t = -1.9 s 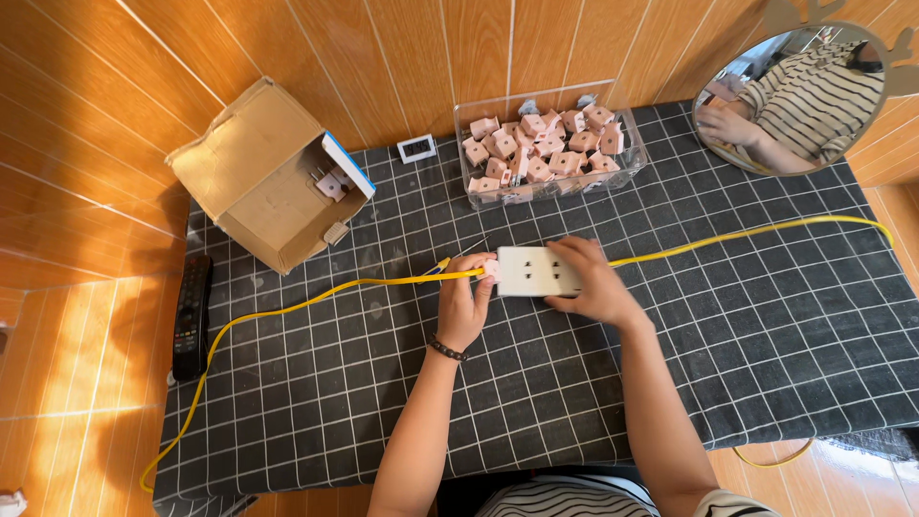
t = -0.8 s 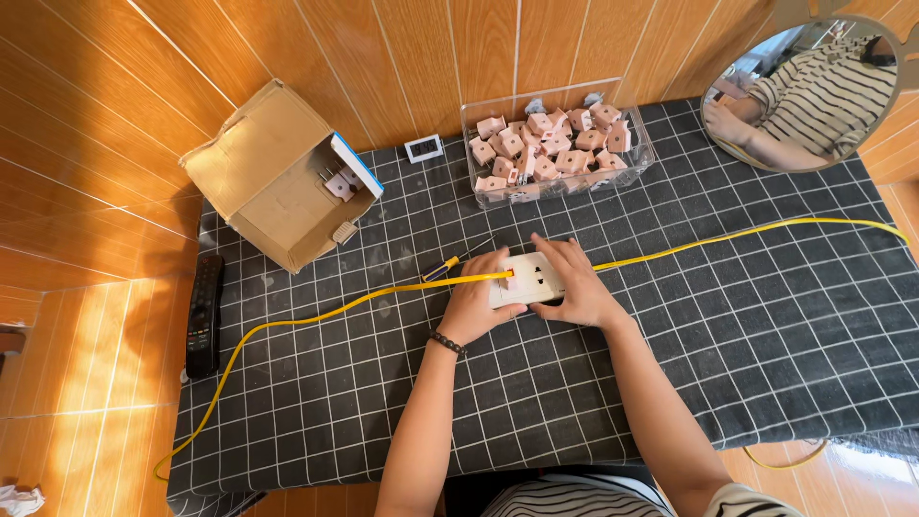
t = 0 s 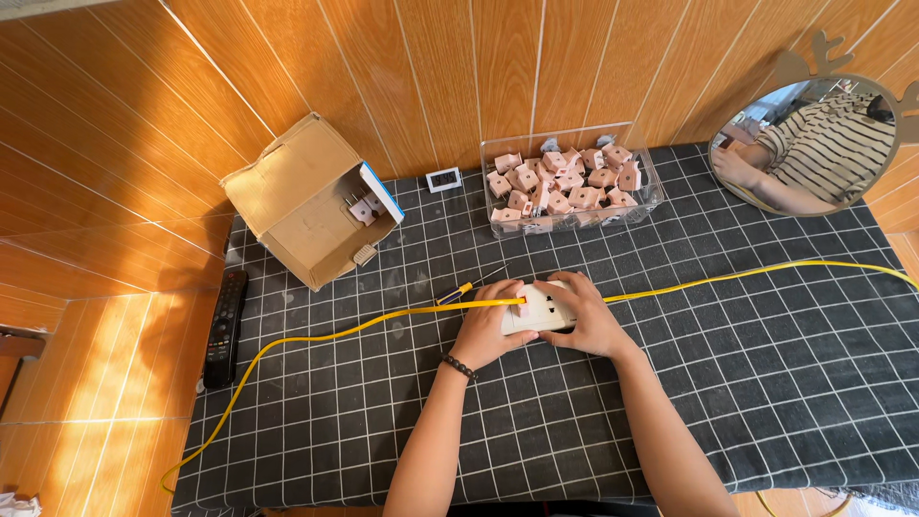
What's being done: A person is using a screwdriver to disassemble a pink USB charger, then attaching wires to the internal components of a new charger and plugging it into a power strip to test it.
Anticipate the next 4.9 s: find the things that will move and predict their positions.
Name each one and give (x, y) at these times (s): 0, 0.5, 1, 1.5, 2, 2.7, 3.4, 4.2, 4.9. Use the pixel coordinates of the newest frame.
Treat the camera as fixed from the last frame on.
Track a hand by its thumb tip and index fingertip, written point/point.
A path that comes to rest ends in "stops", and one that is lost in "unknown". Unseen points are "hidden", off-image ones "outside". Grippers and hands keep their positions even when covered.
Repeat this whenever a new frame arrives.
right hand: (540, 338)/(536, 284) (538, 338)/(542, 266) (540, 337)/(536, 282) (540, 337)/(544, 265) (539, 337)/(544, 268) (541, 336)/(549, 260) (540, 336)/(543, 266) (540, 337)/(537, 282) (538, 336)/(536, 280)

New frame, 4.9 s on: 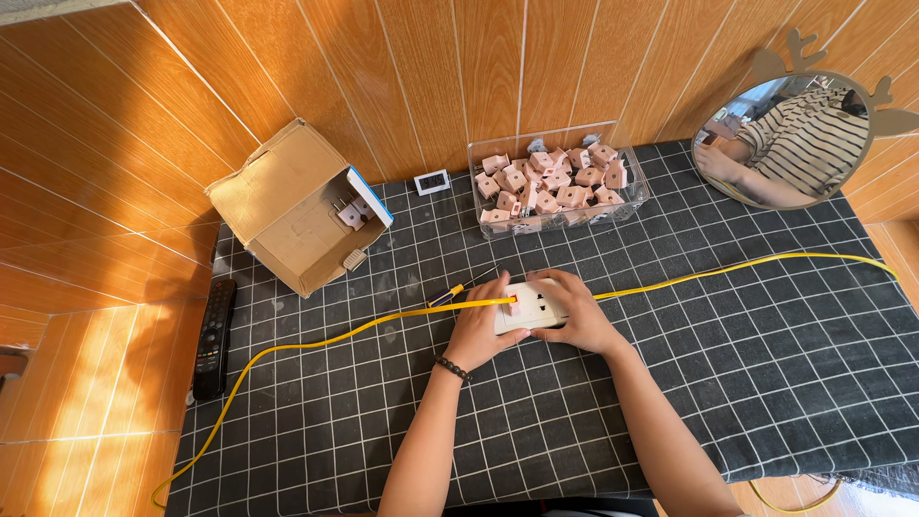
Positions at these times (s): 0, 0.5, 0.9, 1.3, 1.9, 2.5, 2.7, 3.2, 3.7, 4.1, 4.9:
right hand: (530, 337)/(526, 280) (532, 337)/(526, 283) (532, 337)/(527, 281) (533, 336)/(528, 280) (532, 337)/(527, 280) (533, 338)/(528, 282) (533, 336)/(541, 258) (533, 336)/(529, 276) (530, 337)/(533, 266) (532, 334)/(542, 256) (529, 334)/(530, 270)

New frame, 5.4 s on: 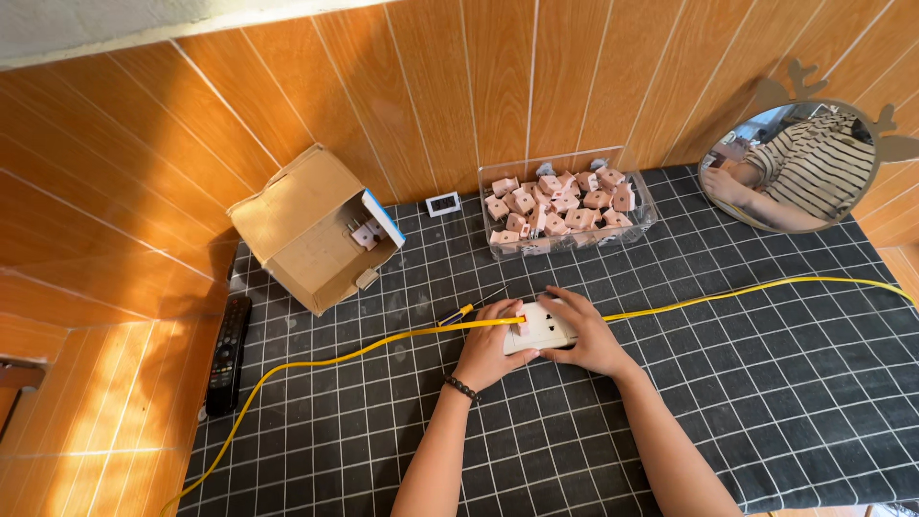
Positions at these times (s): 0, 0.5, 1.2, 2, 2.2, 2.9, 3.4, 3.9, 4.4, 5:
pink charger with yellow cable: (521, 323) (521, 323) (521, 323) (521, 323) (521, 323) (519, 320) (519, 308) (547, 316) stops
left hand: (534, 355)/(520, 300) (535, 354)/(511, 291) (535, 352)/(512, 293) (533, 352)/(522, 302) (534, 353)/(516, 294) (529, 329)/(525, 299) (523, 310)/(525, 299) (552, 330)/(545, 305) (530, 351)/(515, 302) (531, 349)/(510, 292)

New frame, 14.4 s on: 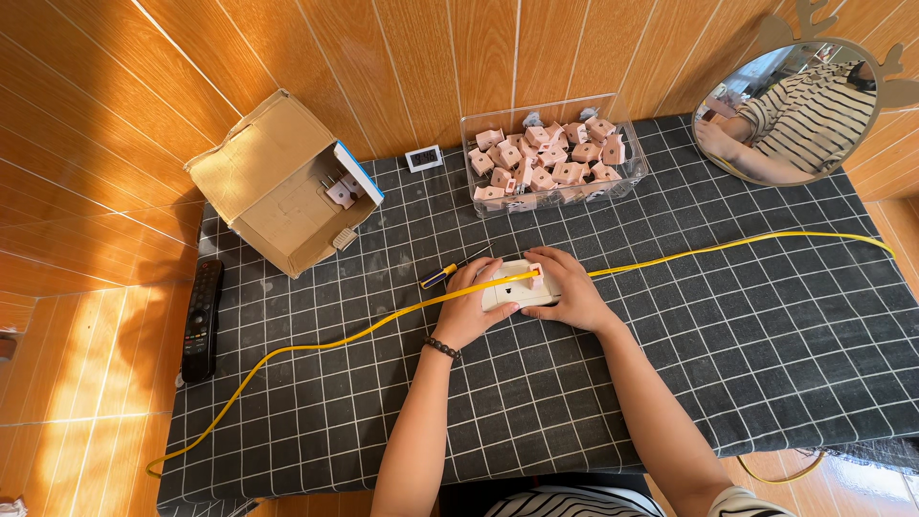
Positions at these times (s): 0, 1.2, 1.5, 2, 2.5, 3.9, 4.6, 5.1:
white power strip: (520, 286) (519, 285) (520, 285) (519, 284) (519, 284) (519, 289) (655, 230) (655, 234)
pink charger with yellow cable: (536, 274) (536, 274) (536, 274) (536, 274) (536, 274) (495, 297) (502, 269) (529, 264)
left hand: (515, 306)/(500, 259) (515, 306)/(501, 258) (516, 305)/(493, 250) (516, 306)/(491, 248) (516, 305)/(490, 248) (502, 301)/(500, 284) (501, 284)/(494, 257) (496, 280)/(516, 264)
right hand: (525, 314)/(525, 254) (525, 315)/(525, 256) (525, 316)/(530, 241) (525, 317)/(531, 241) (526, 316)/(528, 245) (521, 321)/(524, 257) (630, 239)/(693, 231) (542, 262)/(534, 284)

